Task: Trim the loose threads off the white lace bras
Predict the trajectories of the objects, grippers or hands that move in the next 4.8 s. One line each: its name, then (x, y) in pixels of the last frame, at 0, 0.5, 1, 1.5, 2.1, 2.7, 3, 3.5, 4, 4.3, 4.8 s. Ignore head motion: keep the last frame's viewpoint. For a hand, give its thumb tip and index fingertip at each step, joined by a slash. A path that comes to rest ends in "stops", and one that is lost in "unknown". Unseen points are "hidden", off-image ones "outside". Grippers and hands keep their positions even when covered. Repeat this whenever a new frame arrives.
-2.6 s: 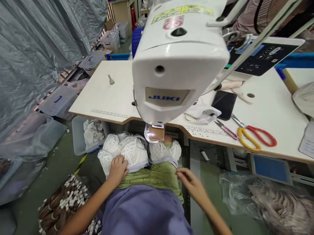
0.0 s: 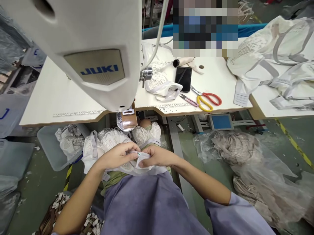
white lace bra: (120, 151) (112, 150) (110, 154) (111, 151) (112, 148) (110, 147) (109, 151) (108, 152) (109, 151) stops
red and yellow scissors: (206, 99) (206, 99) (206, 99) (206, 99) (206, 99) (205, 95) (231, 127) (154, 160) (155, 159) (156, 157) (154, 156)
left hand: (140, 154)/(142, 154) (133, 153)/(135, 154) (135, 151)/(137, 154) (135, 148)/(136, 151) (128, 143)/(128, 150) (133, 142)/(132, 146) (132, 144)/(134, 146) (134, 150)/(136, 149) (135, 150)/(138, 150) (135, 149)/(138, 147) (135, 149)/(139, 147)
right hand: (139, 167)/(145, 166) (135, 155)/(132, 148) (137, 150)/(135, 151) (180, 112)/(179, 114) (200, 98)/(197, 98) (210, 97)/(211, 93) (224, 125)/(227, 114) (159, 174)/(147, 152) (154, 169)/(145, 148) (151, 162)/(145, 146) (148, 160)/(143, 146)

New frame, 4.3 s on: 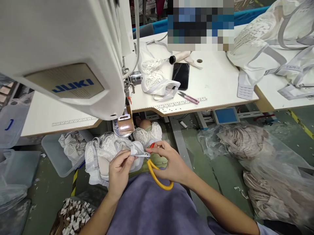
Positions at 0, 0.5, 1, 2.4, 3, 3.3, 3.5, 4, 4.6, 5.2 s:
white lace bra: (108, 159) (109, 158) (109, 155) (104, 155) (107, 155) (108, 157) (105, 156) (108, 158) (104, 159) (148, 192)
red and yellow scissors: (155, 164) (154, 163) (188, 134) (209, 92) stops
pink thread snips: (189, 98) (189, 98) (189, 98) (130, 157) (131, 154) (140, 151) (135, 151) (148, 144) (199, 106) (194, 87)
left hand: (134, 156)/(138, 152) (134, 155)/(138, 152) (126, 150)/(127, 152) (122, 153)/(120, 150) (124, 154)/(124, 152) (125, 153)/(124, 153) (125, 153)/(125, 153) (121, 150)/(121, 151) (117, 160)/(118, 162) (159, 177)/(173, 186)
right hand: (151, 167)/(144, 151) (149, 165)/(143, 150) (184, 136)/(183, 125) (127, 158)/(129, 166) (128, 156)/(133, 165) (135, 150)/(139, 159) (132, 153)/(134, 154) (143, 149)/(146, 151) (193, 109)/(192, 111) (176, 179)/(164, 176)

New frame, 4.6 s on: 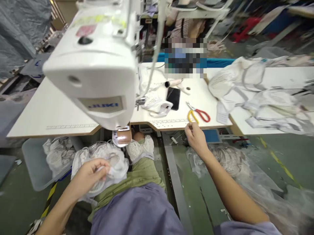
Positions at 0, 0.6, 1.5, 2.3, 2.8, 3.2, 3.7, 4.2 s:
white lace bra: (101, 166) (144, 198) (129, 159) (118, 162) (118, 165) (125, 152) (129, 148) (132, 148)
pink thread snips: (189, 125) (185, 111) stops
left hand: (114, 168)/(114, 170) (155, 185)/(166, 192) (127, 146)/(128, 141) (117, 142)/(121, 138) (118, 143)/(122, 137) (115, 142)/(118, 139) (121, 144)/(124, 140) (124, 145)/(127, 140)
right hand: (184, 127)/(183, 129) (169, 186)/(158, 185) (135, 130)/(136, 133) (125, 121)/(132, 128) (126, 121)/(130, 127) (125, 119)/(125, 123) (128, 119)/(127, 121) (131, 118)/(129, 121)

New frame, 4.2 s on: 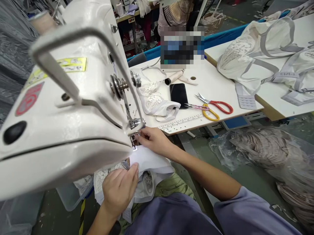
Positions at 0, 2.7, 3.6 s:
white lace bra: (145, 173) (155, 167) (140, 175)
right hand: (135, 136)/(135, 139) (215, 145)/(211, 145) (170, 159)/(166, 144)

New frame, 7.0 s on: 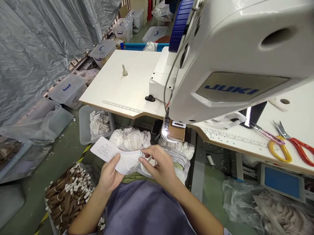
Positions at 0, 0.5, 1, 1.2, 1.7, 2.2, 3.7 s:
white lace bra: (140, 162) (145, 161) (146, 156) (150, 156) (155, 161) (173, 165) (176, 158)
red and yellow scissors: (289, 145) (289, 145) (289, 145) (289, 145) (289, 145) (289, 145) (188, 176)
left hand: (119, 153)/(122, 148) (126, 155)/(125, 143) (130, 147)/(129, 138) (132, 145)/(129, 135) (148, 165)/(150, 156) (168, 169)/(156, 170) (176, 154)/(173, 152)
right hand: (141, 157)/(140, 153) (154, 150)/(152, 155) (226, 137)/(223, 139) (223, 143)/(220, 138) (171, 155)/(168, 159) (190, 153)/(190, 146) (188, 186)/(187, 158)

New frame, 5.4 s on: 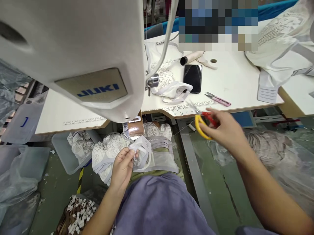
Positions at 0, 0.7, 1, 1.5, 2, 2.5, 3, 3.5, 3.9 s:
white lace bra: (145, 157) (147, 156) (150, 153) (146, 158) (144, 156) (143, 157) (144, 158) (145, 158) (148, 158)
red and yellow scissors: (203, 121) (222, 79) (221, 88) stops
pink thread snips: (218, 100) (218, 100) (218, 100) (237, 107) (141, 152) (140, 150) (155, 153) (147, 150) (162, 144)
left hand: (135, 149)/(135, 151) (127, 150)/(125, 149) (131, 146)/(130, 146) (133, 144)/(133, 149) (134, 145)/(136, 149) (135, 146)/(137, 151) (136, 148)/(138, 153) (141, 149)/(142, 152) (135, 146)/(137, 152)
right hand: (200, 122)/(205, 110) (229, 93)/(225, 89) (241, 82)/(248, 73) (230, 109)/(230, 105) (143, 155)/(143, 161) (141, 153)/(144, 163) (152, 152)/(155, 164) (145, 150)/(146, 154) (160, 148)/(163, 151)

